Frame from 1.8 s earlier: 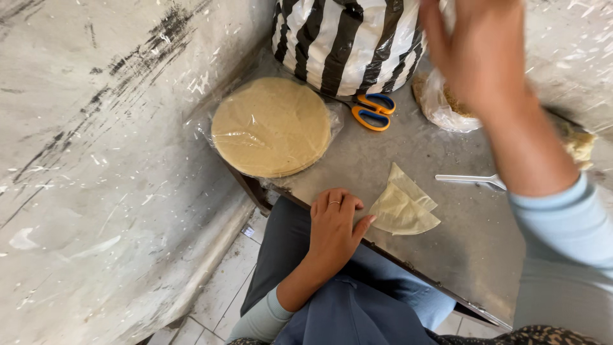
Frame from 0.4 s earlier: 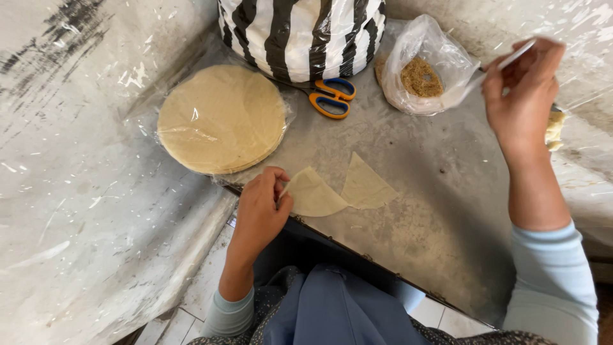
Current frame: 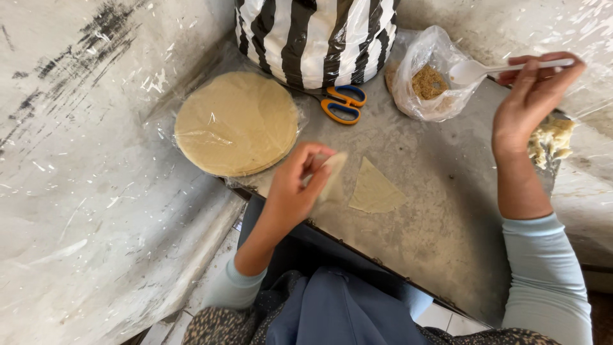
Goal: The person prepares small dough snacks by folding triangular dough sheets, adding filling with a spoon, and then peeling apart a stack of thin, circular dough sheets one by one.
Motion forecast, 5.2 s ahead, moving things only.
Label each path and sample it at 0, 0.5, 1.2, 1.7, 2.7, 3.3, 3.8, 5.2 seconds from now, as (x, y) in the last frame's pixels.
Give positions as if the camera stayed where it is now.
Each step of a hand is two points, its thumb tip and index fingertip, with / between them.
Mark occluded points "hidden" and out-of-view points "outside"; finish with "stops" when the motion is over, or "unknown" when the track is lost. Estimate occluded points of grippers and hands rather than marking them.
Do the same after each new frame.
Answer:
white plastic spoon: (505, 68) (476, 76) (424, 149) (424, 170) (350, 169) (384, 128) (453, 80) (430, 109)
triangular dough sheet: (331, 176) (318, 174) (318, 174) (318, 174) (318, 174) (318, 174) (318, 174) (320, 185)
left hand: (327, 171)/(328, 158) (301, 176)/(296, 162) (296, 175)/(287, 158) (295, 177)/(288, 154) (296, 183)/(289, 171) (295, 190)/(292, 178) (298, 186)/(287, 170) (303, 196)/(294, 195)
right hand: (538, 67)/(543, 62) (502, 71)/(510, 71) (460, 138)/(458, 134) (448, 163)/(455, 157) (368, 170)/(375, 161) (418, 118)/(418, 112) (477, 101)/(469, 84) (337, 186)/(333, 161)

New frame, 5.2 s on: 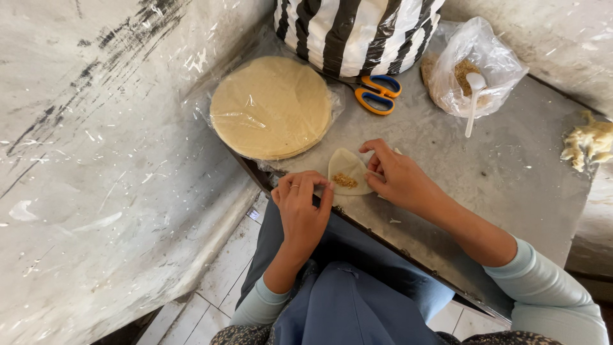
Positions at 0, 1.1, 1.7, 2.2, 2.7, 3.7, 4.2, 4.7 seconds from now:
left hand: (332, 185)/(324, 183) (337, 188)/(341, 177) (342, 176)/(337, 174) (343, 182)/(337, 174) (340, 170)/(335, 167) (338, 170)/(322, 154) (337, 171)/(327, 155) (346, 177)/(343, 170)
right hand: (366, 177)/(364, 151) (350, 202)/(347, 180) (351, 184)/(352, 175) (353, 184)/(355, 176) (352, 179)/(352, 173) (370, 186)/(357, 157) (360, 161)/(356, 149) outside

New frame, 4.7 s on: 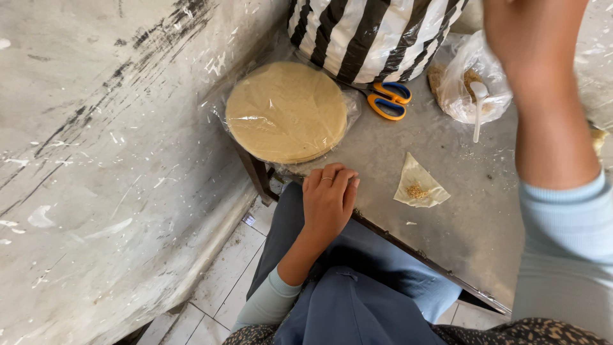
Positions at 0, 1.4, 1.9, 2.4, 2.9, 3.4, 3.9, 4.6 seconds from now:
left hand: (357, 181)/(354, 174) (389, 196)/(393, 191) (393, 193)/(387, 190) (405, 201)/(404, 188) (401, 202)/(406, 197) (403, 190)/(402, 185) stops
right hand: (499, 10)/(499, 11) (429, 192)/(434, 181) (428, 192)/(433, 180) (425, 193)/(431, 179) (419, 205)/(420, 190) (410, 195)/(414, 187) (421, 192)/(418, 185) (417, 191)/(419, 183)

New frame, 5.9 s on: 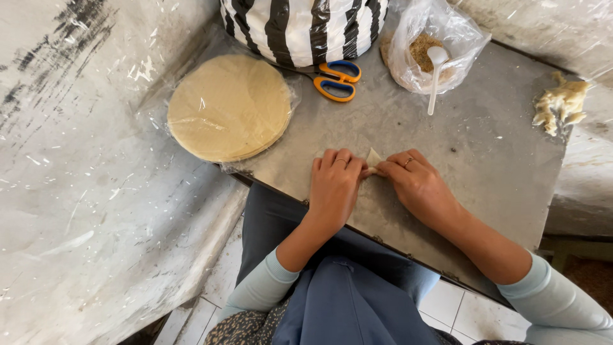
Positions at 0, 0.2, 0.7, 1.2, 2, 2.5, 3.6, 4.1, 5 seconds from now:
triangular dough sheet: (373, 167) (374, 187) (372, 161) (366, 175) (364, 189) (374, 177) (378, 174) (378, 173) (379, 183)
left hand: (368, 171)/(363, 169) (369, 184)/(363, 183) (364, 177)/(353, 155) (366, 181)/(364, 163) (364, 194)/(361, 180) (373, 185)/(372, 169) (374, 185)/(377, 167) (372, 182)/(373, 166) (368, 185)/(374, 173)
right hand: (387, 178)/(379, 168) (388, 187)/(382, 177) (396, 175)/(378, 139) (379, 180)/(374, 155) (366, 196)/(372, 182) (569, 122)/(551, 105) (538, 156)/(503, 142) (399, 182)/(389, 166) (388, 194)/(393, 190)

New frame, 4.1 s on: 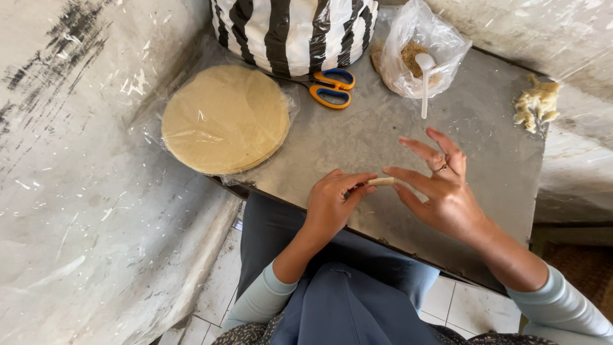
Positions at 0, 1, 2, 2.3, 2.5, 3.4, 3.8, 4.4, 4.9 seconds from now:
stack of round dough sheets: (225, 120) (225, 120) (225, 120) (225, 114) (232, 103) (284, 155) (284, 122) (341, 139) (350, 119)
clear plastic dough wrapper: (222, 121) (222, 121) (222, 121) (224, 113) (241, 97) (283, 146) (275, 128) (338, 163) (343, 128)
left hand: (374, 190)/(375, 174) (371, 193)/(375, 181) (260, 178)/(248, 157) (248, 146)/(240, 140) (191, 143)/(202, 139) (270, 194)/(243, 182) (255, 225)/(254, 222) (274, 182)/(253, 127) (287, 83)/(304, 65)
right hand: (399, 189)/(391, 174) (389, 201)/(395, 197) outside (327, 78)/(321, 76) (316, 122)/(310, 108) (324, 96)/(328, 80) (336, 37)/(341, 9) (373, 32)/(369, 33) (405, 36)/(394, 17)

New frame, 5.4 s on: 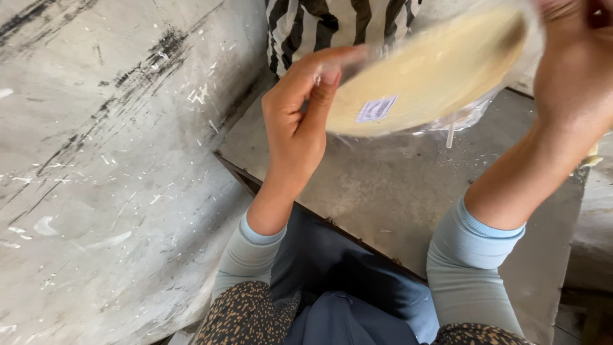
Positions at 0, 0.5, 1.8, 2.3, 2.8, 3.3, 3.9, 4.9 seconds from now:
stack of round dough sheets: (426, 75) (450, 87) (430, 87) (388, 141) (385, 197) stops
clear plastic dough wrapper: (428, 81) (453, 97) (417, 86) (499, 85) (586, 125) (317, 157) (243, 99) (238, 110)
left hand: (334, 69)/(352, 57) (388, 173)/(343, 150) (389, 142)/(396, 136) (337, 167)/(337, 161) (364, 190)/(334, 163) (319, 154)/(299, 135) (240, 121)/(220, 105) (345, 182)/(329, 171)
right hand: (551, 14)/(545, 22) (577, 3)/(561, 24) outside/(541, 11) outside outside (385, 94)/(361, 74) (533, 53)/(558, 17) (372, 179)/(375, 173)

